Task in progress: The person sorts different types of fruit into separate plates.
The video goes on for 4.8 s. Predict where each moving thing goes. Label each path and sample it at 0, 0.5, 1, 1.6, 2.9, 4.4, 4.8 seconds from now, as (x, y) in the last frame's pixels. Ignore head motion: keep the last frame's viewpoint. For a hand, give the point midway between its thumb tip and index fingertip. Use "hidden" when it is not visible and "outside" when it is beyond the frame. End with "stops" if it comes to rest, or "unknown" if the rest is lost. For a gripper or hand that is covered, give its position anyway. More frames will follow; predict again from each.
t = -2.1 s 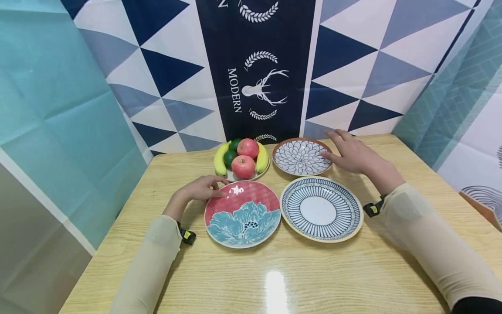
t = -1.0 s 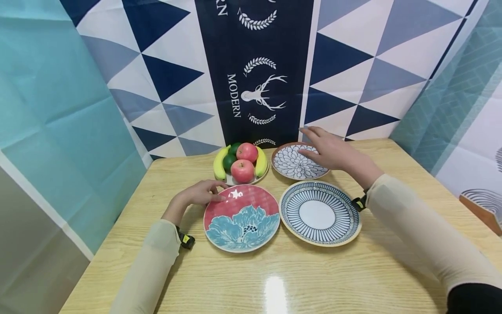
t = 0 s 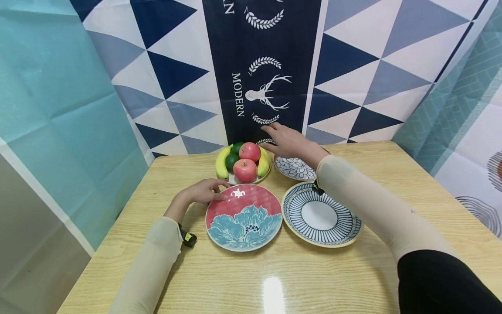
right hand: (269, 137) (255, 140) (250, 144) (246, 145) stops

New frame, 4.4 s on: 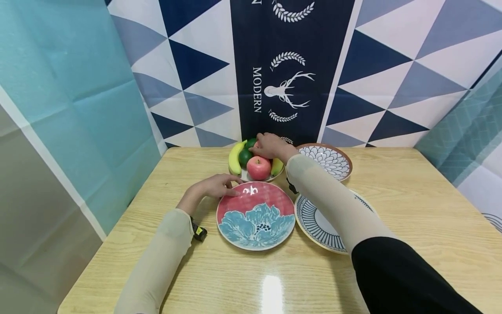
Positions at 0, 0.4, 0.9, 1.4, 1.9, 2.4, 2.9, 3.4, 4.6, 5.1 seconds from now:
red apple: (260, 149) (261, 149) (261, 148) (260, 144) (254, 147) (247, 160) (244, 179) (245, 190) (263, 195) (263, 195)
right hand: (262, 146) (262, 146) (262, 143) (262, 140) (255, 142) (247, 156) (241, 177) (242, 189) (244, 187) (244, 179)

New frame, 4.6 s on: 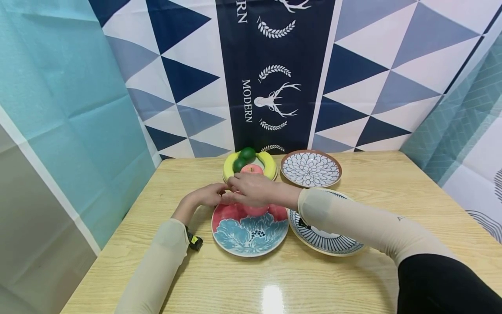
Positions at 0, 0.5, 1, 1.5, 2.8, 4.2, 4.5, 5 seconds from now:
right hand: (237, 193) (236, 186) (242, 179) (248, 170) (249, 169) (250, 177) stops

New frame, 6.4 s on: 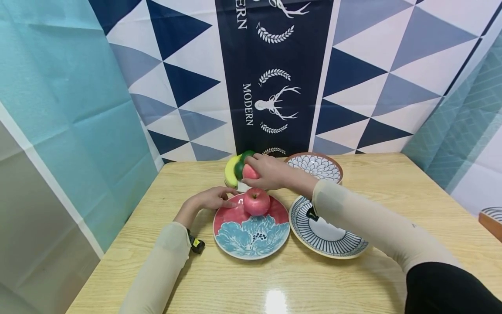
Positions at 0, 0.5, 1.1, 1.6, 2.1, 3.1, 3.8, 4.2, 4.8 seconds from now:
red apple: (253, 174) (248, 186) (241, 204) (240, 219) (238, 228) (240, 233) stops
right hand: (252, 175) (245, 188) (237, 206) (235, 220) (235, 231) (235, 237) (239, 219) (253, 207) (272, 191)

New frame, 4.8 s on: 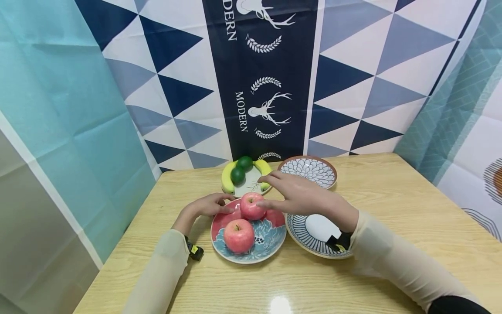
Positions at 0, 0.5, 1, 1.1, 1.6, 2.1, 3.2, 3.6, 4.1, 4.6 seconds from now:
left hand: (243, 207) (243, 207) (243, 207) (243, 207) (243, 208) (243, 208) (243, 207) (243, 207) (239, 206) (242, 190)
right hand: (266, 194) (285, 180) (310, 179) (314, 180) (329, 191) (336, 199) (345, 207) stops

